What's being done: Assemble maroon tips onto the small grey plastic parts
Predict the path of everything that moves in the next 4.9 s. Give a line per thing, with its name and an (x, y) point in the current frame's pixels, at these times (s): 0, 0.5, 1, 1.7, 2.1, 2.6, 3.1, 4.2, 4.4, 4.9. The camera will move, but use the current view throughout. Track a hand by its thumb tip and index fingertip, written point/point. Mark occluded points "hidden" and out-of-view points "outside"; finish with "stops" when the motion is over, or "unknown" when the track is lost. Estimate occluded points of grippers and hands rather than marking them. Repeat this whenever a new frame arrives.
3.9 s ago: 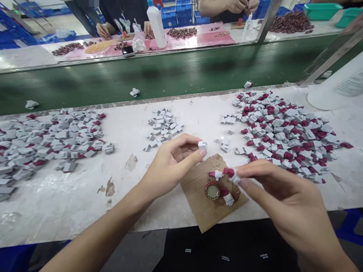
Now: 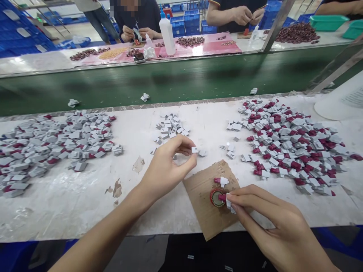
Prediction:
maroon and grey plastic part: (226, 199) (242, 186) (262, 163) (235, 145) (194, 93) (154, 95) stops
maroon and grey plastic part: (254, 91) (254, 91) (254, 91) (254, 91) (254, 91) (201, 90) (214, 157) (226, 199) (226, 199) (229, 196)
small grey plastic cap: (195, 150) (216, 159) (238, 159) (228, 151) hidden hidden hidden hidden hidden hidden
small grey plastic cap: hidden hidden hidden hidden hidden hidden hidden (200, 153) (206, 157) (211, 157)
left hand: (195, 154)/(195, 151) (221, 164)/(219, 158) (247, 167)/(244, 159) (235, 157)/(237, 155) (195, 99)/(194, 98) (202, 96)/(200, 95) (223, 166)/(213, 161) (208, 159)/(203, 150) (209, 157)/(208, 156) (219, 164)/(216, 158)
right hand: (235, 203)/(227, 205) (244, 188)/(239, 185) (259, 166)/(256, 161) (241, 157)/(238, 155) (217, 97)/(215, 90) (202, 105)/(204, 90) (221, 160)/(218, 159) (235, 204)/(236, 211) (233, 204)/(234, 212) (236, 200)/(238, 207)

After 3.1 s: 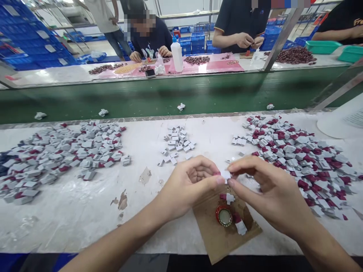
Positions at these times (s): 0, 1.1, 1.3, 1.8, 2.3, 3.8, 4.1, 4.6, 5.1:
maroon and grey plastic part: (225, 176) (235, 218) (235, 218) (238, 216) (264, 186) (193, 106) (107, 111) stops
maroon and grey plastic part: (271, 107) (271, 107) (271, 107) (271, 107) (271, 107) hidden (215, 119) (241, 176) (241, 207)
small grey plastic cap: hidden (208, 167) (214, 172) (219, 172) (242, 178) hidden hidden hidden hidden
left hand: (232, 184)/(222, 178) (216, 175)/(210, 164) (218, 173)/(216, 170) (227, 180)/(223, 173) (254, 187)/(246, 177) (195, 108)/(191, 108) (211, 118)/(212, 115) (239, 176)/(240, 174) (194, 142)/(194, 142)
right hand: (230, 177)/(227, 176) (243, 224)/(245, 231) (241, 223)/(244, 233) (245, 219)/(247, 227) (264, 185)/(268, 183) (199, 107)/(198, 105) (216, 125)/(219, 122) (240, 178)/(237, 173) (246, 207)/(242, 208)

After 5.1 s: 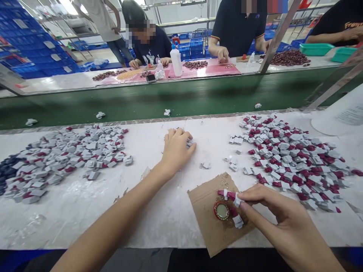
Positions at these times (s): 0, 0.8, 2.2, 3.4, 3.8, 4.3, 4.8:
maroon and grey plastic part: (234, 198) (233, 208) (256, 168) (185, 109) (186, 108) (180, 113) (180, 113)
maroon and grey plastic part: (258, 106) (258, 106) (258, 106) hidden (205, 107) (239, 169) (248, 201)
small grey plastic cap: hidden (199, 150) (237, 164) hidden hidden hidden hidden
left hand: (192, 142)/(193, 142) (197, 152)/(203, 151) (244, 170)/(240, 164) (186, 114)/(183, 112) (186, 113)/(185, 109) (193, 133)/(193, 133) (220, 176)/(217, 170)
right hand: (241, 200)/(237, 201) (240, 216)/(238, 222) (257, 170)/(257, 168) (198, 111)/(198, 108) (204, 111)/(203, 104) (239, 169)/(235, 167) (249, 204)/(246, 200)

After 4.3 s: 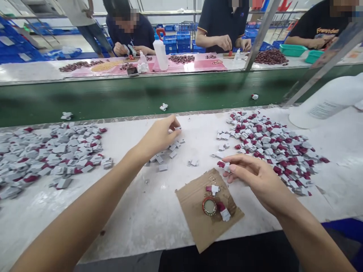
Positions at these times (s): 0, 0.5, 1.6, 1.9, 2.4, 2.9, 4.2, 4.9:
maroon and grey plastic part: (224, 166) (232, 198) (233, 177) (235, 174) (220, 169) hidden (91, 113) (91, 113)
maroon and grey plastic part: (255, 97) (255, 97) (255, 97) (255, 97) (255, 97) (207, 100) (216, 205) (215, 205)
small grey plastic cap: hidden (202, 169) (216, 166) (224, 167) (217, 168) hidden hidden hidden
small grey plastic cap: hidden hidden hidden hidden hidden hidden (186, 176) (203, 169)
left hand: (180, 132)/(180, 131) (207, 174)/(205, 168) (226, 173)/(221, 166) (231, 174)/(230, 167) (224, 172)/(225, 169) unknown
right hand: (225, 166)/(221, 164) (235, 200)/(232, 196) (240, 176)/(241, 171) (241, 172)/(242, 168) (226, 173)/(225, 169) (204, 99)/(206, 96) (228, 214)/(219, 210) (225, 213)/(217, 212)

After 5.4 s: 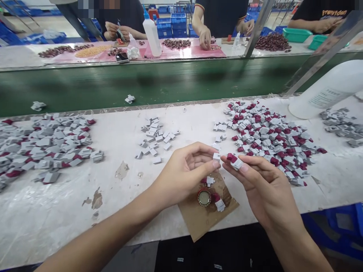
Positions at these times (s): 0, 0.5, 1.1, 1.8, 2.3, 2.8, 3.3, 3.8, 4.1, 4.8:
maroon and grey plastic part: hidden hidden hidden (177, 85) (58, 86) stops
maroon and grey plastic part: hidden hidden hidden (243, 122) (245, 122) (227, 163) (236, 182) (237, 184) (230, 192) (215, 201)
small grey plastic cap: (217, 156) (220, 159) (223, 143) hidden hidden hidden hidden hidden hidden hidden
small grey plastic cap: hidden hidden hidden hidden hidden hidden (179, 172) (180, 175) (183, 173) (197, 170)
left hand: (222, 163)/(220, 156) (225, 165)/(224, 160) (231, 150)/(231, 147) (185, 85)/(178, 92) (171, 135)/(172, 137) (184, 145)/(187, 141) (179, 173)/(185, 172) (181, 176)/(179, 176) (184, 176)/(186, 172) (204, 173)/(201, 169)
right hand: (241, 162)/(239, 158) (233, 165)/(232, 160) (231, 146)/(230, 143) (236, 126)/(236, 124) (246, 122)/(244, 123) (228, 166)/(228, 163) (241, 191)/(236, 189) (241, 190)/(237, 187) (236, 197)/(232, 194) (221, 205)/(214, 208)

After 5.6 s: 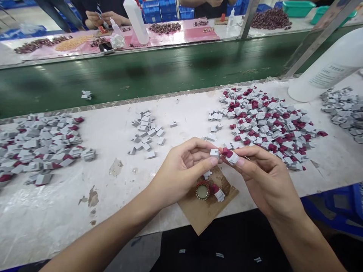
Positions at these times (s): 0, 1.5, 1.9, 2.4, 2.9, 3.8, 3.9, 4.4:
maroon and grey plastic part: hidden (172, 78) (114, 82) stops
maroon and grey plastic part: hidden hidden (232, 129) (227, 137) (221, 149) (241, 147) (240, 143) (229, 149)
small grey plastic cap: hidden hidden hidden (211, 141) (204, 145) (214, 142) (218, 142) (220, 146)
left hand: (222, 159)/(220, 152) (176, 79)/(171, 77) (174, 121)/(177, 117) (218, 144)/(213, 136) (217, 147)/(217, 144) (219, 147)/(216, 141) (225, 147)/(221, 141) (229, 153)/(225, 148)
right hand: (234, 156)/(233, 154) (233, 133)/(233, 130) (232, 131)/(232, 130) (234, 136)/(232, 129) (226, 157)/(224, 150) (244, 153)/(248, 150) (245, 146)/(248, 145) (233, 151)/(235, 149)

